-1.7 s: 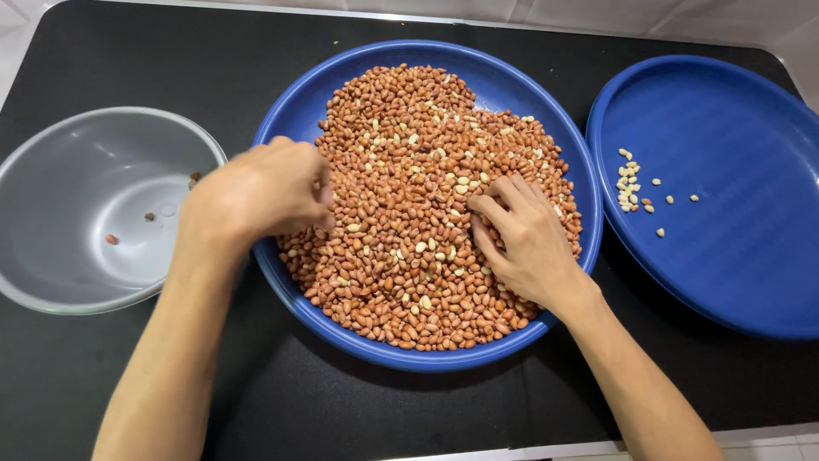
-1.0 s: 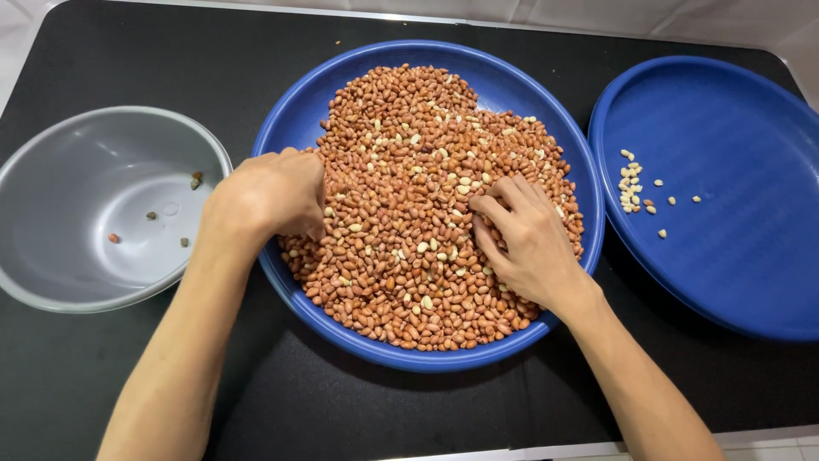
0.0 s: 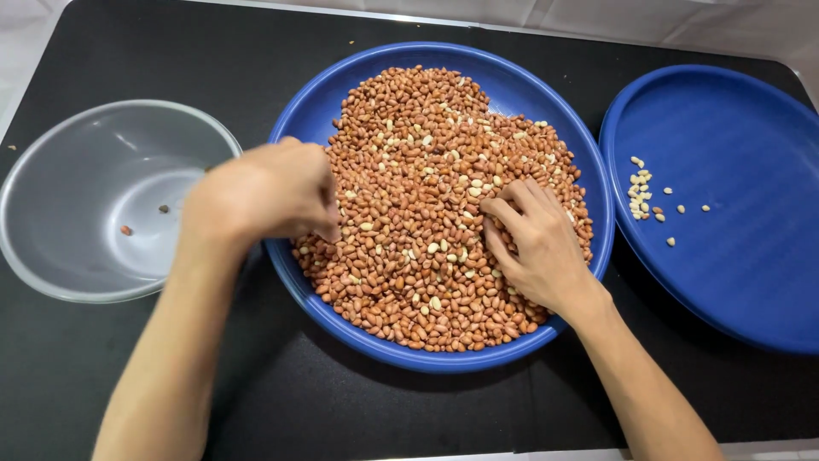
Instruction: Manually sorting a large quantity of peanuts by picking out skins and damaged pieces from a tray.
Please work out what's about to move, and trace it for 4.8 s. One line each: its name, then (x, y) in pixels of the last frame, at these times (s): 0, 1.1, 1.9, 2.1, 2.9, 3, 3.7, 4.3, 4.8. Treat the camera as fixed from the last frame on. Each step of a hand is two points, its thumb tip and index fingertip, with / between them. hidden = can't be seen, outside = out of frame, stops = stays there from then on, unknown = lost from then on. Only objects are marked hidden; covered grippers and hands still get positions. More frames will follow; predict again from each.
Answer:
left hand: (330, 250)/(322, 236) (246, 152)/(280, 148) (414, 174)/(420, 167) (410, 185)/(417, 183) (433, 237)/(428, 242) (435, 233)/(432, 233) (409, 248)/(437, 237) (408, 241)/(425, 236) (405, 247)/(421, 241)
right hand: (488, 222)/(485, 210) (488, 220)/(484, 211) (485, 218)/(478, 214) (486, 213)/(478, 212) (513, 208)/(487, 204) (504, 209)/(482, 202) (499, 208)/(478, 192) (484, 209)/(457, 189) (495, 208)/(476, 207)

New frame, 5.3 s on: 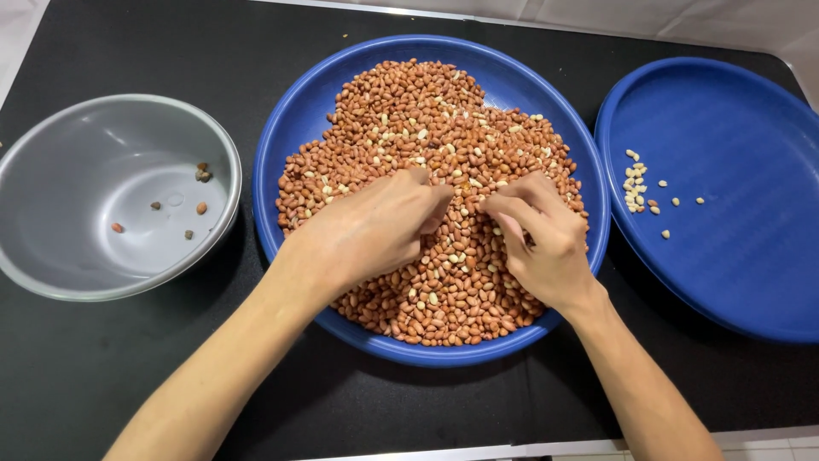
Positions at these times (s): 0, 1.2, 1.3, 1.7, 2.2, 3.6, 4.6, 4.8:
small bunch of pale skinless peanuts: hidden (481, 224) (486, 227) (520, 214) (637, 156) hidden hidden hidden
left hand: (415, 223)/(432, 222) (463, 219)/(493, 180) (467, 218)/(499, 180) (473, 220)/(500, 176) (455, 220)/(456, 208) (393, 186)/(402, 182) (434, 199)/(447, 194) (437, 214)/(463, 193)
right hand: (498, 203)/(481, 209) (479, 227)/(474, 217) (479, 227)/(478, 216) (516, 219)/(517, 202) (638, 160)/(632, 150) (521, 172)/(492, 183) (496, 191)/(467, 191) (489, 199)/(468, 192)

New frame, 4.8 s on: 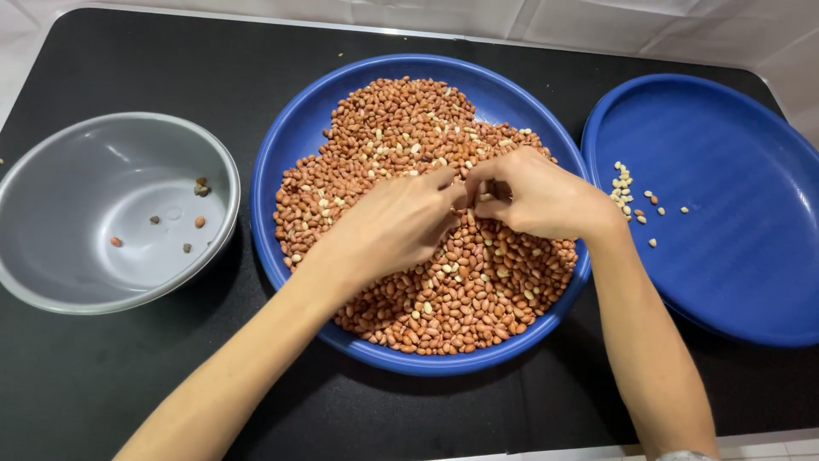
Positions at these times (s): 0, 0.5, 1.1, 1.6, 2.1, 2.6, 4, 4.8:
small bunch of pale skinless peanuts: (486, 196) (480, 197) (468, 194) (563, 181) (633, 171) hidden hidden hidden
left hand: (432, 223)/(457, 203) (430, 226)/(465, 207) (436, 202)/(488, 162) (458, 204)/(464, 188) (533, 326)/(545, 313) (470, 257)/(507, 244) (403, 175)/(409, 163) (429, 220)/(446, 192)
right hand: (482, 209)/(462, 202) (478, 210)/(462, 208) (490, 206)/(441, 190) (506, 189)/(499, 183) (651, 159)/(627, 168) (541, 147)/(519, 122) (488, 188)/(471, 186) (496, 185)/(475, 161)

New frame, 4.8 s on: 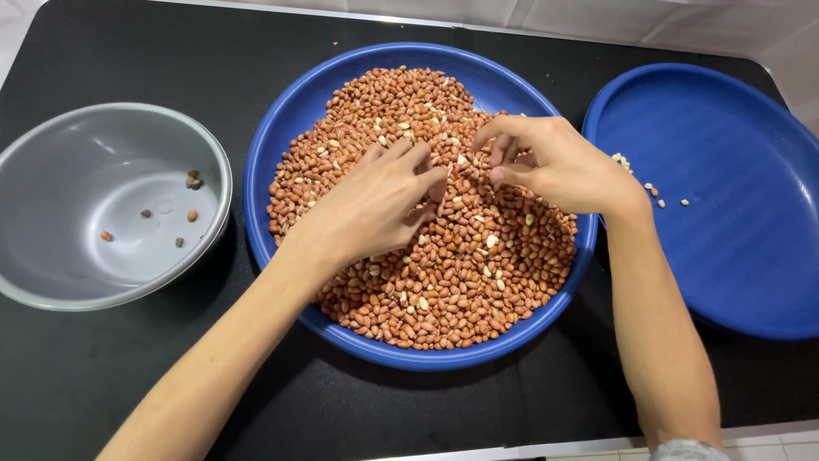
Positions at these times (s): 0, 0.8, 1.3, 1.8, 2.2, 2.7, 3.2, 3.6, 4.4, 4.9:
small bunch of pale skinless peanuts: hidden hidden (506, 187) (480, 187) (510, 191) (643, 156) hidden hidden hidden hidden
left hand: (425, 213)/(442, 185) (477, 249)/(503, 227) (448, 214)/(490, 204) (459, 200)/(487, 172) (465, 200)/(488, 172) (447, 184)/(448, 181) (511, 320)/(537, 299) (451, 272)/(514, 253) (410, 189)/(431, 178) (403, 177)/(432, 164)
right hand: (494, 178)/(472, 153) (534, 218)/(530, 221) (507, 195)/(491, 200) (478, 194)/(466, 203) (512, 208)/(510, 212) (649, 151)/(672, 175) (509, 140)/(501, 129) (509, 149)/(493, 137) (490, 160)/(490, 156) (497, 160)/(486, 155)

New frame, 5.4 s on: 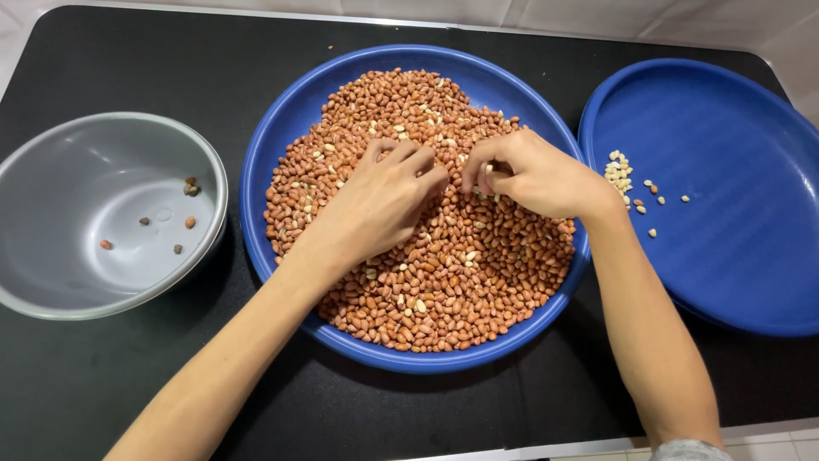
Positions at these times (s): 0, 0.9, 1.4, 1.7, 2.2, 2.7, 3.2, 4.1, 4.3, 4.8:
left hand: (419, 196)/(439, 185) (445, 194)/(453, 167) (458, 205)/(470, 187) (491, 305)/(533, 286) (481, 289)/(512, 284) (430, 224)/(471, 208) (443, 204)/(450, 178) (420, 166)/(428, 143) stops
right hand: (490, 176)/(459, 190) (467, 193)/(439, 183) (475, 192)/(469, 185) (580, 146)/(583, 143) (591, 134)/(591, 121) (512, 169)/(506, 146) (493, 169)/(479, 161) (418, 290)/(397, 286) (419, 296)/(394, 297) (431, 277)/(407, 292)

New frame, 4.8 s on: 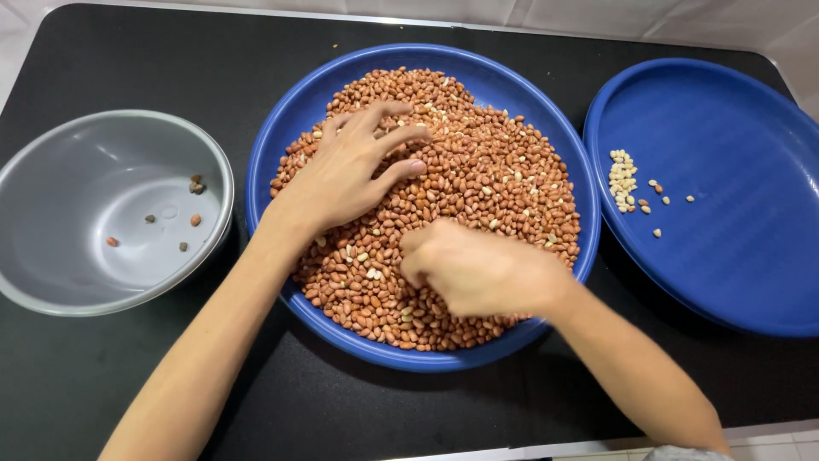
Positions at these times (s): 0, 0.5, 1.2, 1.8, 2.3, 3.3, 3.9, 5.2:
small bunch of pale peanut pieces: hidden hidden hidden hidden hidden (447, 216) (598, 148) hidden
left hand: (430, 161)/(432, 140) (405, 265)/(437, 253) (412, 263)/(430, 255) (420, 268)/(451, 227) (412, 257)/(435, 252) (396, 210)/(481, 163) (448, 281)/(465, 275) (409, 180)/(431, 152)
right hand: (436, 276)/(412, 290) (489, 222)/(471, 221) (506, 220)/(482, 213) (509, 201)/(478, 196) (509, 200)/(490, 202) (472, 226)/(427, 225) (605, 150)/(594, 147) (480, 224)/(462, 167)

